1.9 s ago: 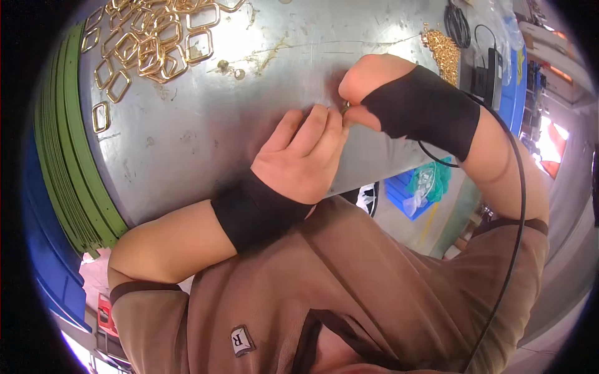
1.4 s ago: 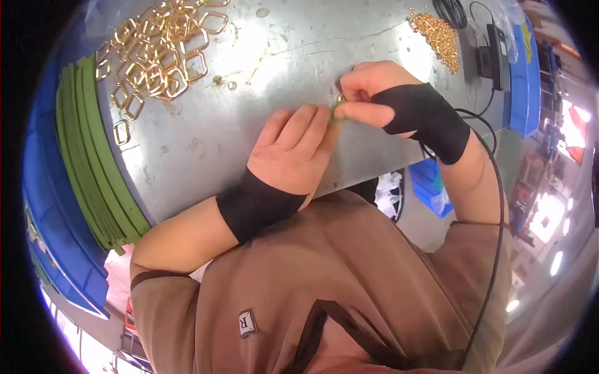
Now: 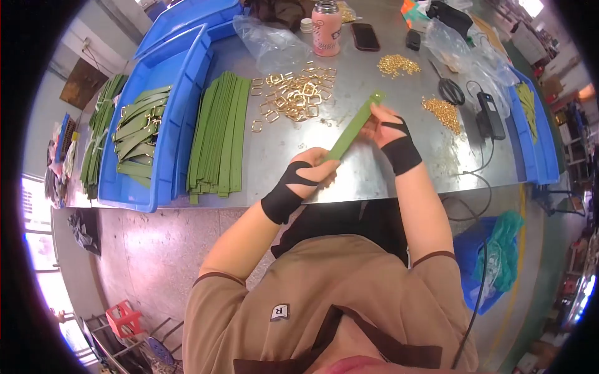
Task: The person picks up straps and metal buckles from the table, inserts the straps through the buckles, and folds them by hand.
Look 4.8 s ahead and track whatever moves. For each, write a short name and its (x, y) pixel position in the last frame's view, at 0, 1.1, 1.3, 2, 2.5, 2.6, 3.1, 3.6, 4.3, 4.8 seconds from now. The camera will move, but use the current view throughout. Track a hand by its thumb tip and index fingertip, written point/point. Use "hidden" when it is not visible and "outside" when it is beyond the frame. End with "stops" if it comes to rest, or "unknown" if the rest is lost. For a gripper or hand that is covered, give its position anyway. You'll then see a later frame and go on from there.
green strap with gold buckle at one end: (347, 137) (352, 153) (359, 152) (367, 157) (366, 154) (366, 152) (367, 150) (366, 143) (367, 142) (373, 122)
gold rectangular buckle: hidden (361, 136) (378, 191) (363, 205) (363, 193) (363, 189) (363, 196) (362, 191) (366, 193) (371, 167)
left hand: (333, 162)/(334, 158) (349, 173)/(349, 177) (356, 168)/(355, 174) (365, 170)/(363, 179) (365, 171)/(365, 176) (364, 167)/(362, 174) (367, 170)/(362, 174) (364, 167)/(360, 174) (366, 172)/(363, 177) (372, 147)/(369, 153)
right hand: (375, 102)/(365, 106) (364, 135)/(358, 132) (387, 187)/(384, 184) (376, 199)/(372, 203) (373, 193)/(369, 193) (371, 196)/(370, 191) (370, 194)/(372, 191) (370, 176)/(370, 178) (372, 184)/(370, 186) (382, 158)/(378, 159)

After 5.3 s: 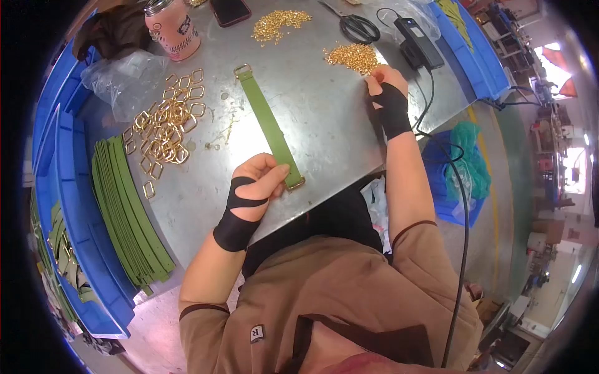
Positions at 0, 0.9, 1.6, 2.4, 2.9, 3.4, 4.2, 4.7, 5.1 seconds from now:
green strap with gold buckle at one end: (270, 126) (276, 134) (271, 134) (250, 145) (226, 173) (224, 189) (222, 174) stops
gold rectangular buckle: (296, 185) (298, 187) (298, 191) hidden hidden (294, 185) (290, 172) stops
left hand: (284, 167)/(284, 172) (290, 169)/(289, 174) (294, 175)/(295, 181) (287, 166)/(295, 188) (298, 177)/(302, 188) (276, 185)/(283, 190) (269, 171)/(277, 185) (270, 168)/(278, 183) (274, 168)/(281, 182)
right hand: (372, 77)/(376, 77) (322, 171)/(316, 164) (305, 185)/(305, 178) (309, 185)/(301, 178) (316, 194)/(307, 184) (291, 179)/(285, 175) (285, 50)/(290, 49) (280, 61)/(284, 60) (294, 170)/(288, 164)

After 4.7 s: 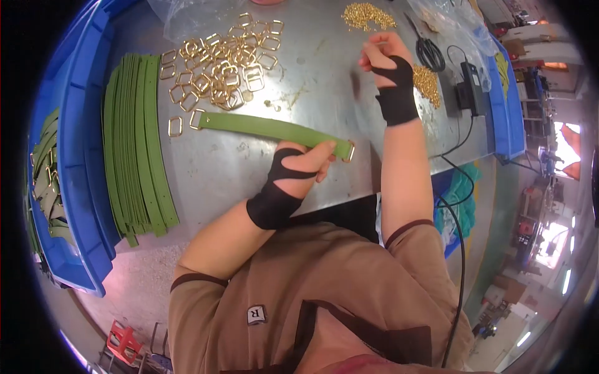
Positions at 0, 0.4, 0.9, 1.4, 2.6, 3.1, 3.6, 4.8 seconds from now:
green strap with gold buckle at one end: (276, 129) (277, 130) (276, 130) (279, 131) (278, 144) (278, 151) (282, 138) (282, 128)
left hand: (330, 143)/(331, 160) (332, 144)/(332, 160) (333, 146)/(336, 162) (334, 151)/(337, 162) (338, 155)/(338, 162) (334, 154)/(335, 157) (340, 159)/(341, 159) (341, 154)/(344, 155)
right hand: (367, 45)/(367, 46) (356, 153)/(352, 145) (354, 152)/(349, 148) (352, 156)/(350, 151) (352, 156)/(354, 152) (346, 151)/(345, 143) (354, 155)/(348, 146) (352, 158)/(347, 150)

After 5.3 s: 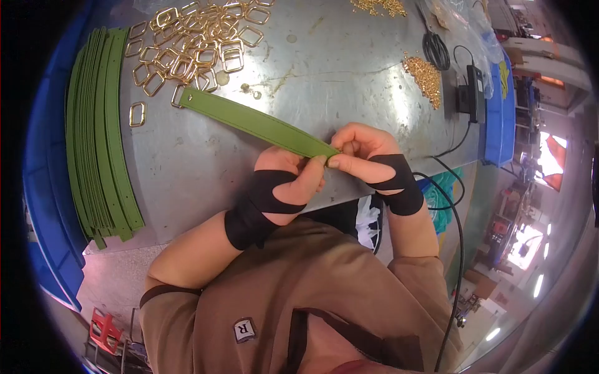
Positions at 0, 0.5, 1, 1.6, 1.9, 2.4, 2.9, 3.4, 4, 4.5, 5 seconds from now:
green strap with gold buckle at one end: (259, 124) (259, 122) (264, 131) (261, 134) (262, 134) (257, 135) (265, 112) (273, 101) (266, 126) (292, 129) (293, 127)
gold rectangular buckle: hidden hidden hidden hidden hidden (341, 174) (354, 156) (362, 140) (357, 152) (353, 160) hidden
left hand: (320, 160)/(328, 167) (321, 163)/(327, 164) (318, 174)/(322, 177) (317, 180)/(320, 183) (319, 181)/(323, 181) (302, 202)/(303, 187) (326, 161)/(323, 160) (338, 144)/(334, 144) (343, 150)/(331, 146) (327, 155)/(337, 143) (330, 169)/(343, 145)
right hand: (335, 163)/(334, 154) (332, 169)/(336, 168) (329, 185)/(327, 184) (327, 193)/(329, 190) (326, 190)/(332, 190) (332, 187)/(340, 177) (347, 168)/(351, 156) (353, 153)/(356, 144) (356, 152)/(356, 148) (360, 152)/(359, 147) (358, 159)/(356, 153)

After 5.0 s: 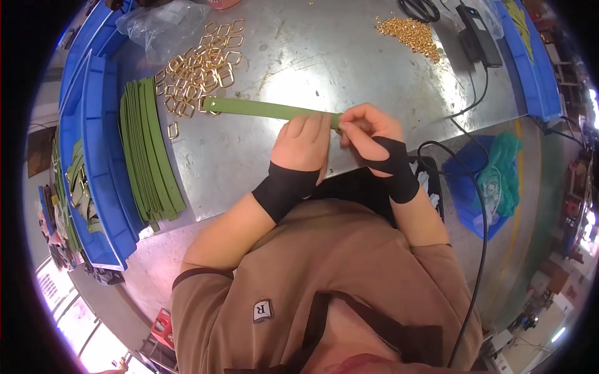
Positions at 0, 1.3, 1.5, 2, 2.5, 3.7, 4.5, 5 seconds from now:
green strap with gold buckle at one end: (277, 111) (270, 106) (272, 106) (273, 102) (274, 101) (284, 103) (279, 100) (289, 87)
left hand: (322, 141)/(328, 117) (324, 120)/(328, 118) (326, 121)/(328, 118) (326, 121)/(327, 117) (324, 125)/(328, 117) (326, 133)/(332, 125) (333, 122)/(336, 117) (338, 116)/(340, 112)
right hand: (345, 127)/(341, 122) (342, 124)/(332, 118) (344, 126)/(334, 120) (356, 139)/(346, 124) (351, 133)/(355, 125) (353, 134)/(349, 109) (357, 143)/(351, 126) (365, 135)/(359, 117)

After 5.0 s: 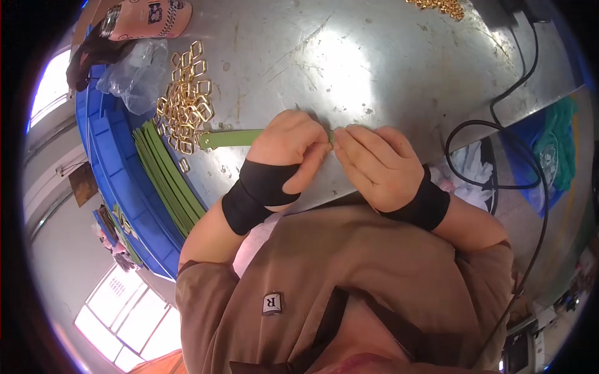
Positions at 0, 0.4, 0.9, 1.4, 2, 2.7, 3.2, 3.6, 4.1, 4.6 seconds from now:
green strap with gold buckle at one end: (251, 137) (254, 129) (257, 124) (258, 123) (254, 119) (227, 135) (222, 136) (223, 132) (231, 142) (239, 152)
left hand: (319, 149)/(319, 145) (321, 144)/(322, 139) (321, 143)/(325, 136) (321, 144)/(326, 136) (323, 138)/(323, 132) (329, 140)/(316, 137) (329, 148)/(314, 140) (333, 141)/(319, 135) (336, 142)/(323, 128) (332, 160)/(329, 136)
right hand: (358, 164)/(345, 146) (362, 161)/(351, 145) (362, 157)/(351, 144) (363, 158)/(352, 143) (366, 159)/(354, 143) (362, 160)/(353, 147) (362, 163)/(351, 147) (363, 159)/(359, 146) (367, 157)/(359, 143) (364, 166)/(351, 155)

